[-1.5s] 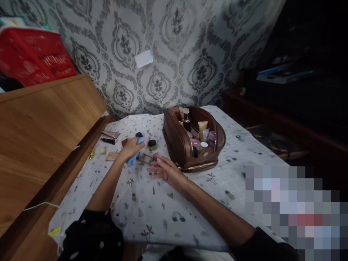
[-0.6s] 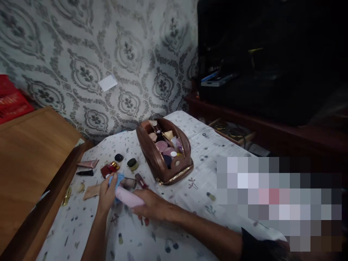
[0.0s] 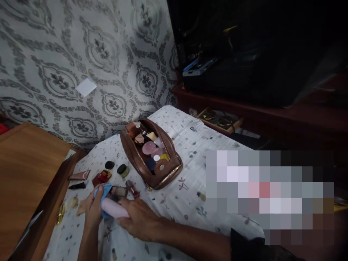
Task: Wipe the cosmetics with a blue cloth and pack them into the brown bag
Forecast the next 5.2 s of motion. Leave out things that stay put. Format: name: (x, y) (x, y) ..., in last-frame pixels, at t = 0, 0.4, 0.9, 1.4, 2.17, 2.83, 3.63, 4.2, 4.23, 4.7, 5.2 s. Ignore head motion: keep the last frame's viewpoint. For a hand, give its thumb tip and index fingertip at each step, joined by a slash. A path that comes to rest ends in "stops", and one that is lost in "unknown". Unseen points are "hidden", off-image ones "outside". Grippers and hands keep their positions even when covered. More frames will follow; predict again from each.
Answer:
blue cloth: (104, 193) (102, 193) (104, 198) (105, 202) (98, 204) (94, 208) (98, 207) (103, 208) (102, 206) (116, 204) (102, 208)
pink tube with silver cap: (114, 208) (116, 206) (119, 192) (116, 195) (114, 192) (112, 202) (111, 208) (111, 207) (110, 207) (112, 198) (113, 208)
left hand: (103, 185)/(105, 186) (99, 185)/(102, 187) (97, 185)/(103, 188) (95, 183)/(104, 186) (89, 190)/(100, 188) (86, 193)/(96, 189) (87, 192)/(97, 190) (91, 193)/(103, 189) (90, 192)/(103, 189) (115, 205)/(116, 182) (96, 198)/(110, 183)
right hand: (118, 223)/(117, 212) (113, 205)/(118, 204) (116, 196)/(122, 186) (115, 204)/(117, 190) (111, 200)/(120, 186) (114, 216)/(118, 194) (106, 219)/(110, 217) (108, 228)/(116, 205) (108, 228)/(115, 206) (111, 210)/(115, 208) (112, 207)/(113, 214)

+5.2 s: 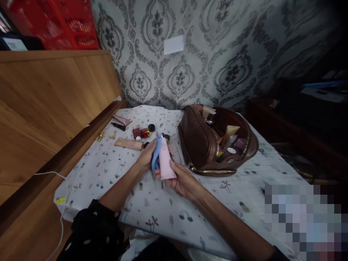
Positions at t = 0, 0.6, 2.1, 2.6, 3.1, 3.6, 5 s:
blue cloth: (156, 154) (155, 154) (161, 156) (158, 176) (165, 175) (199, 175) (211, 157)
pink tube with silver cap: (165, 159) (163, 159) (162, 162) (169, 164) (187, 151) (219, 170) (275, 111)
left hand: (162, 144)/(166, 141) (151, 136)/(163, 147) (164, 142)/(170, 158) (167, 175)/(170, 173) (177, 166)/(175, 161) (211, 178)/(200, 165) (208, 148)/(216, 140)
right hand: (168, 159)/(160, 164) (159, 170)/(162, 163) (175, 156)/(172, 157) (176, 158)/(179, 158) (182, 163)/(181, 160) (228, 185)/(210, 172) (277, 108)/(293, 120)

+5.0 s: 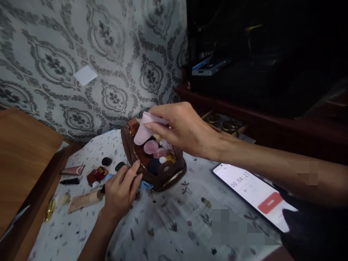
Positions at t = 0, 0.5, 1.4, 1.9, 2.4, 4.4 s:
blue cloth: (142, 184) (143, 185) (144, 185) (143, 185) (127, 161) (102, 189)
pink tube with silver cap: (145, 129) (134, 133) (136, 134) hidden hidden (137, 135)
left hand: (139, 174)/(140, 162) (138, 174)/(140, 162) (138, 174)/(140, 161) (137, 174)/(140, 160) (134, 143)/(133, 145) (121, 196)/(122, 181)
right hand: (144, 125)/(160, 130) (132, 129)/(135, 131) (138, 134)/(134, 134) unknown

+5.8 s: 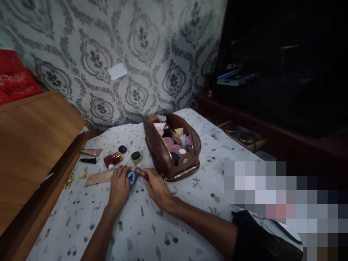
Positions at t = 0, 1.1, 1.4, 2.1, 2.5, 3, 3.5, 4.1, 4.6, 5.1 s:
blue cloth: (131, 177) (123, 178) (124, 177) (125, 174) (132, 182) (134, 184) (134, 188) (135, 180) (132, 181) (129, 180)
foundation bottle with black cap: hidden (150, 174) (129, 180) (117, 189) (118, 188) (125, 183) (130, 186) (125, 182) (121, 181) (120, 183)
left hand: (126, 176)/(130, 168) (123, 168)/(119, 166) unknown
right hand: (146, 181)/(139, 174) (141, 182)/(138, 182) (144, 185)/(136, 175) (139, 188)/(136, 178) (135, 188)/(138, 178) (137, 183)/(141, 178) (136, 188)/(134, 174) (138, 177)/(146, 170) (139, 174)/(148, 173) (140, 174)/(144, 167)

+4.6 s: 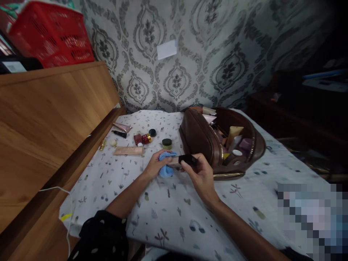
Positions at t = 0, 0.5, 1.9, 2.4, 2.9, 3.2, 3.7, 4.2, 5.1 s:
blue cloth: (166, 164) (165, 162) hidden (207, 149) (198, 139) (199, 139) (196, 140) (196, 140) (194, 142)
foundation bottle with black cap: (181, 160) (182, 162) (175, 172) (224, 185) (255, 168) (216, 144) (195, 135) (192, 137) (186, 133)
right hand: (182, 160)/(188, 162) (183, 160)/(185, 155) (187, 174)/(190, 164) (266, 181)/(275, 166) (309, 151)/(316, 142) (253, 133)/(254, 125) (220, 133)/(213, 121) (215, 134)/(206, 127) (206, 136)/(200, 127)

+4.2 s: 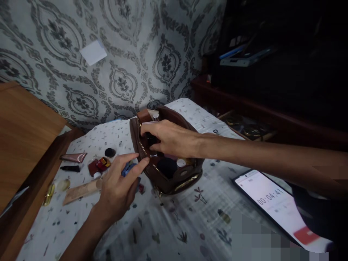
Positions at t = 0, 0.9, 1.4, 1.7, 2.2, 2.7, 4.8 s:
foundation bottle with black cap: (152, 141) (145, 139) hidden hidden hidden hidden (158, 145)
right hand: (152, 147)/(141, 142) (150, 149)/(142, 139) (148, 145)/(142, 141) (148, 145)/(142, 139) (160, 151)/(151, 150) (169, 154)/(160, 156) unknown

